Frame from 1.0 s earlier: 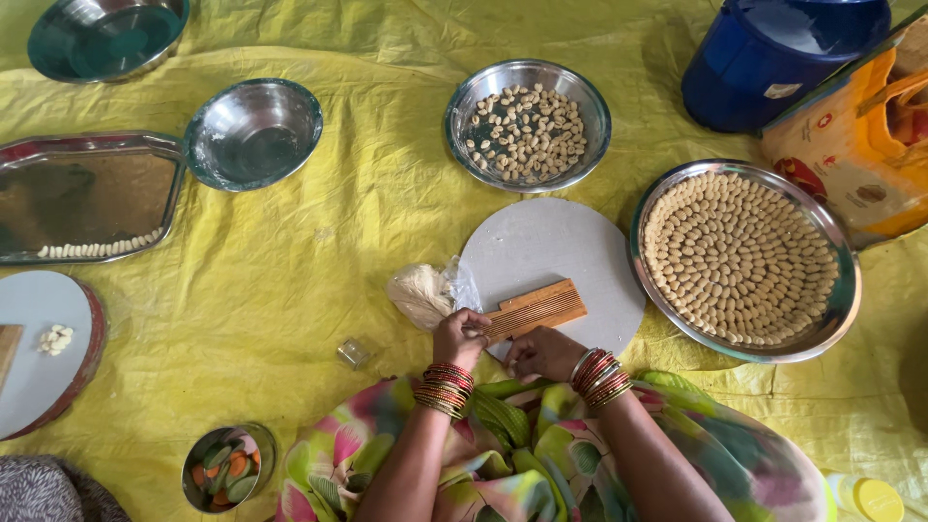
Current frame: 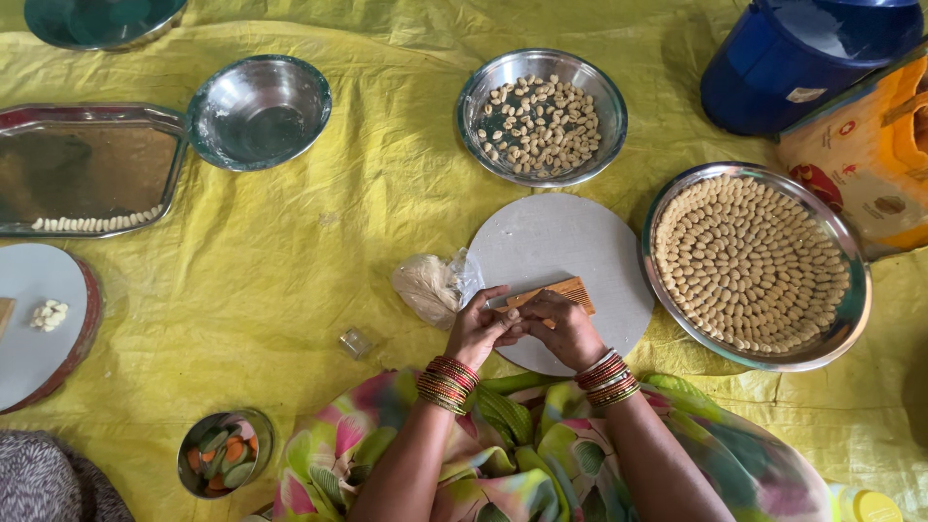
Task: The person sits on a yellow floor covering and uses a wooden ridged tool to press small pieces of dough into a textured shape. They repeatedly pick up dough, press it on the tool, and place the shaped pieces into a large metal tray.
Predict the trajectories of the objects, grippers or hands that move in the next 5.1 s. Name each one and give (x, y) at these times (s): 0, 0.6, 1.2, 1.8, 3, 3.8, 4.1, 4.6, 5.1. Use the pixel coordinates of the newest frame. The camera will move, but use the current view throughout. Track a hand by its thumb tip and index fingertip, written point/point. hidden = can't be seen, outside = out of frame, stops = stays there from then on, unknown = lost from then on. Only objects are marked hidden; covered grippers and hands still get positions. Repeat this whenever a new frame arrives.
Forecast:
small dough piece: hidden (511, 319) hidden hidden hidden (514, 320) (521, 317) (533, 311) (548, 307)
left hand: (514, 311)/(509, 290) (510, 316)/(498, 285) (514, 322)/(497, 290) (478, 309)/(487, 304) (515, 329)/(497, 316) (499, 313)/(494, 329) stops
right hand: (523, 328)/(518, 312) (520, 330)/(515, 313) (525, 327)/(532, 315) (578, 283)/(575, 276) (566, 291)/(557, 290) (522, 324)/(520, 309) (528, 321)/(525, 307) (542, 314)/(541, 303) (556, 306)/(555, 300)

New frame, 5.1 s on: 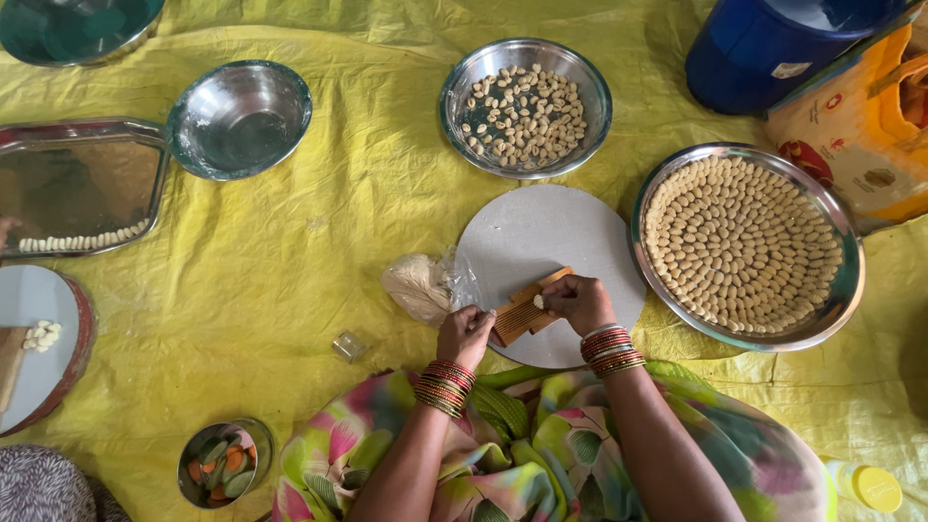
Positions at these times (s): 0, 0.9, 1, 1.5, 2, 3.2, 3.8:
ridged wooden comb tool: (529, 310) (525, 313) (520, 310) (536, 304) (546, 297) (521, 310) (549, 297)
clear plastic bag of dough: (426, 286) (426, 286) (426, 286) (426, 286) (426, 286) (415, 292) (470, 322)
small dough piece: (539, 302) (556, 291) hidden hidden hidden hidden hidden
left hand: (493, 313)/(485, 329) (488, 315)/(482, 328) (479, 320)/(468, 326) (495, 304)/(498, 309) (482, 290)/(498, 285) (400, 299)/(413, 290) (438, 306)/(447, 299)
right hand: (548, 300)/(547, 294) (556, 291)/(549, 287) (551, 295)/(541, 291) (571, 263)/(588, 229) (505, 329)/(499, 317) (543, 298)/(543, 284) (492, 321)/(482, 306)

